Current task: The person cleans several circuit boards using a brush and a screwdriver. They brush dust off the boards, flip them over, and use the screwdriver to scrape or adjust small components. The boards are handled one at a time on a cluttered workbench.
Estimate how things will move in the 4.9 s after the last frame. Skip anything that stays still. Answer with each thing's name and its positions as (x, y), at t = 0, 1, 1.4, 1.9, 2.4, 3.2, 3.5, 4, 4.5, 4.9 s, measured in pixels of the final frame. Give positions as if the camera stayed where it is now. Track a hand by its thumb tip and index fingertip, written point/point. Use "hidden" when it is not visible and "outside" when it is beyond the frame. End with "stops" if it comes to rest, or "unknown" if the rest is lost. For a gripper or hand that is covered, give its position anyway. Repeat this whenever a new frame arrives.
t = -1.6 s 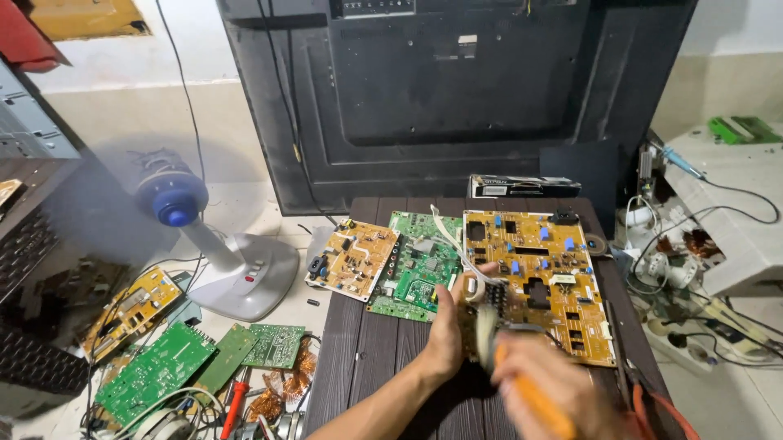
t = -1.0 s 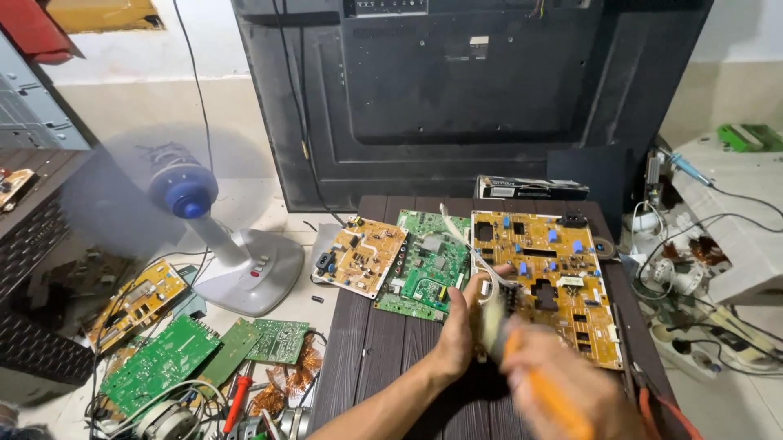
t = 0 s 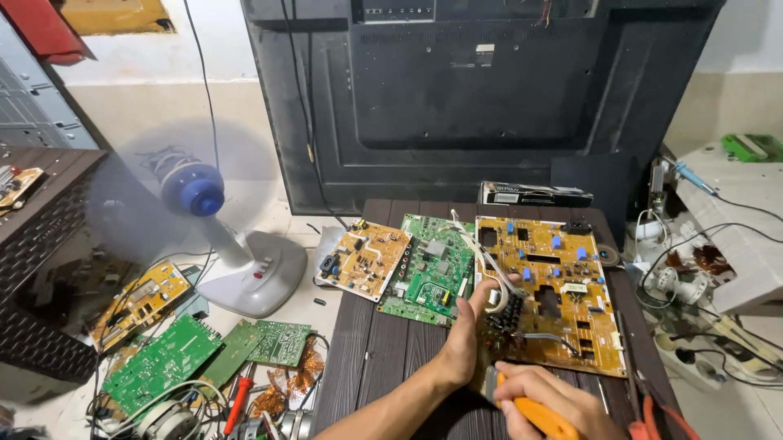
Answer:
small brown circuit board with black buttons and ribbon cables: (499, 325) (501, 322) (502, 331) (504, 322) (504, 337) (512, 324) (502, 326) (505, 328) (510, 314) (512, 317)
paintbrush with orange handle: (526, 405) (527, 393) (577, 359) (521, 405) (573, 354) (534, 403) (540, 381) (568, 366) (527, 397) (509, 407)
left hand: (461, 301)/(520, 286) (472, 304)/(515, 281) (465, 302)/(513, 281) (467, 297)/(516, 280) (470, 310)/(523, 284) (473, 323)/(530, 281) (473, 319)/(531, 281) (482, 316)/(533, 284) (485, 302)/(514, 272) (507, 307)/(520, 276)
right hand: (509, 400)/(500, 405) (520, 408)/(505, 397) (561, 361)/(552, 346) (514, 418)/(499, 410) (557, 349)/(553, 337) (503, 409)/(504, 409) (558, 378)/(519, 394) (545, 370)/(541, 370) (533, 388)/(502, 395) (517, 410)/(514, 418)

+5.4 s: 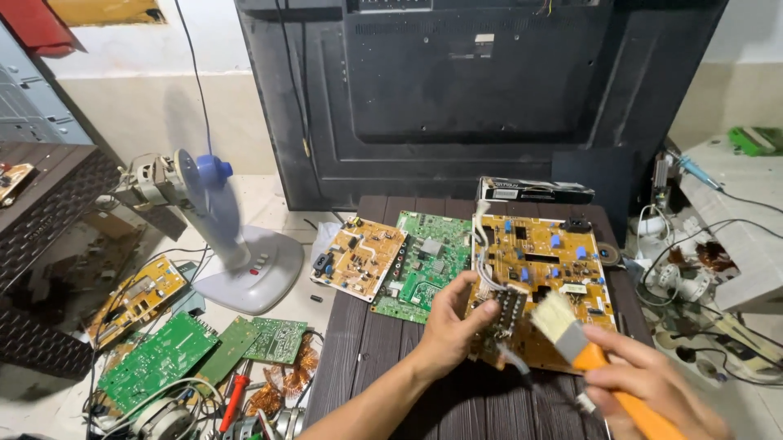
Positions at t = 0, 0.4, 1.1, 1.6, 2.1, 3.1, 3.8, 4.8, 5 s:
small brown circuit board with black buttons and ribbon cables: (499, 323) (466, 322) (460, 327) (469, 329) (475, 336) (484, 320) stops
paintbrush with orange handle: (602, 370) (530, 380) (540, 367) (458, 430) (572, 365) (518, 432) (503, 420) stops
left hand: (496, 305)/(495, 290) (465, 284)/(484, 304) (468, 289)/(491, 312) (465, 302)/(517, 318) (485, 302)/(531, 306) (495, 317)/(492, 255) (490, 302)/(493, 280) (483, 289)/(486, 284) (483, 289)/(485, 285)
right hand: (590, 389)/(576, 378) (524, 408)/(506, 389) (518, 370)/(492, 351) outside/(453, 402) (546, 366)/(523, 371) (492, 432)/(491, 403) (506, 321)/(504, 311) (499, 337)/(501, 321) (501, 338)/(500, 321)

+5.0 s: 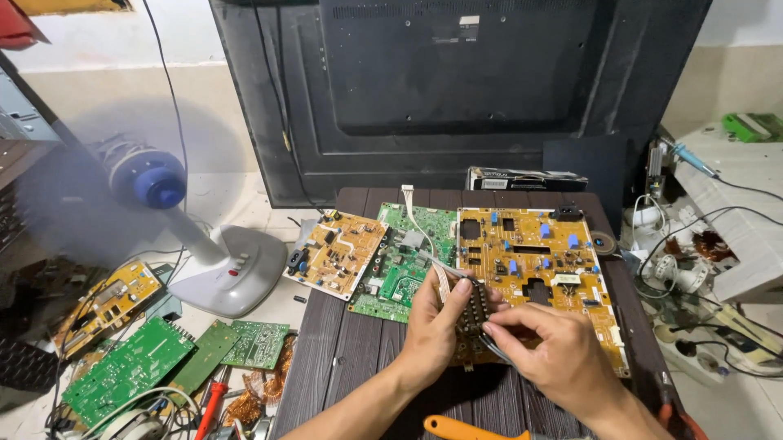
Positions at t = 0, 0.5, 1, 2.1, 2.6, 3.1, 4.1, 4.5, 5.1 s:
left hand: (467, 284)/(471, 280) (470, 285)/(474, 281) (471, 285)/(476, 282) (473, 286)/(480, 283) (473, 289)/(482, 284) (456, 290)/(480, 284) (458, 298)/(479, 284) (456, 297)/(478, 284) (458, 309)/(474, 283)
right hand: (489, 339)/(488, 320) (494, 335)/(492, 317) (499, 336)/(492, 317) (499, 329)/(492, 313) (497, 324)/(493, 307) (490, 332)/(499, 308) (483, 326)/(495, 308) (481, 329)/(495, 310) (626, 331)/(625, 337)

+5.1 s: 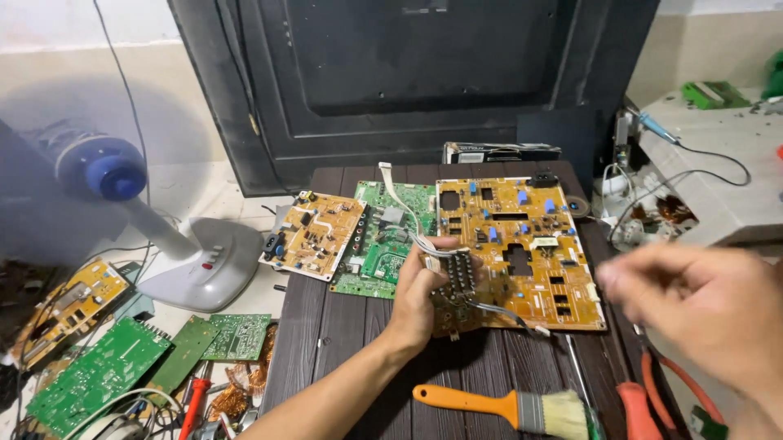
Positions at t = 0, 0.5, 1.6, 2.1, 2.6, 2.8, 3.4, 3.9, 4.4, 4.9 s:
thin screwdriver with green handle: (585, 391) (584, 392) (495, 310) (499, 309) (511, 302) (488, 310) (483, 310) (488, 308) (488, 303) (489, 299)
left hand: (441, 276)/(456, 249) (435, 261)/(453, 247) (434, 250)/(454, 246) stops
right hand: (606, 281)/(604, 288) (575, 352)/(577, 363) (483, 309)/(479, 309) (480, 312)/(481, 320) (485, 312)/(490, 308) (465, 318)/(461, 296) (465, 307)/(461, 293) (463, 310)/(462, 299) (463, 305)/(459, 294) (466, 305)/(462, 292)

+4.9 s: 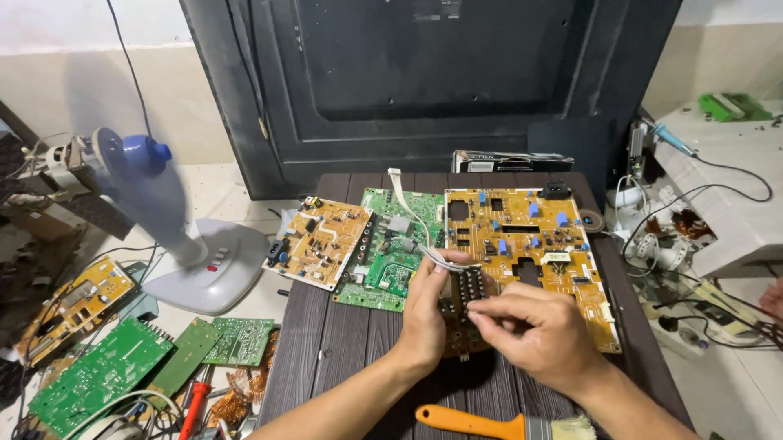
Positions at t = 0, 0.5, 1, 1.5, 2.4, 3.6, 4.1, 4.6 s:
thin screwdriver with green handle: (499, 320) (501, 323) (505, 320) (509, 318) (510, 313) (515, 315) stops
right hand: (474, 323)/(470, 310) (473, 321)/(468, 307) (475, 320)/(468, 303) (477, 317)/(469, 298) (478, 318)/(470, 293) (489, 312)/(472, 280) stops

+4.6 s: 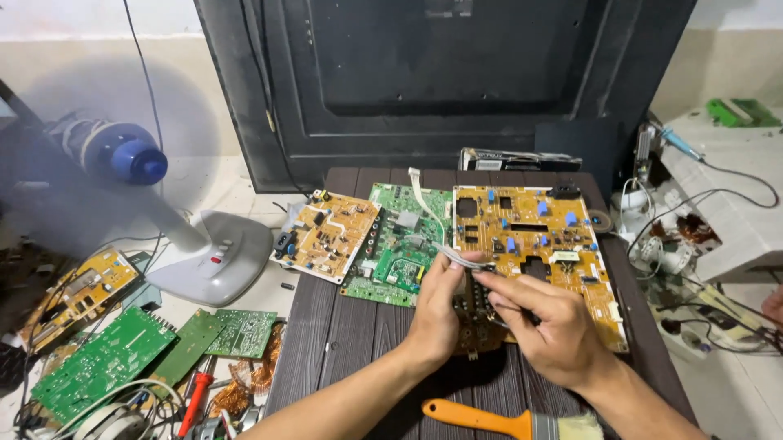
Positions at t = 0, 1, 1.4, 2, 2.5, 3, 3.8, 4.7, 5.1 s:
thin screwdriver with green handle: (524, 313) (529, 311) (523, 314) (519, 319) (525, 317) (524, 321) (514, 331) stops
right hand: (496, 303)/(481, 271) (497, 304)/(482, 272) (494, 309)/(478, 276) (494, 311)/(476, 280) (498, 312)/(479, 281) (503, 313)/(478, 285) (499, 319)/(473, 298) (494, 318)/(468, 298) (491, 321)/(467, 300)

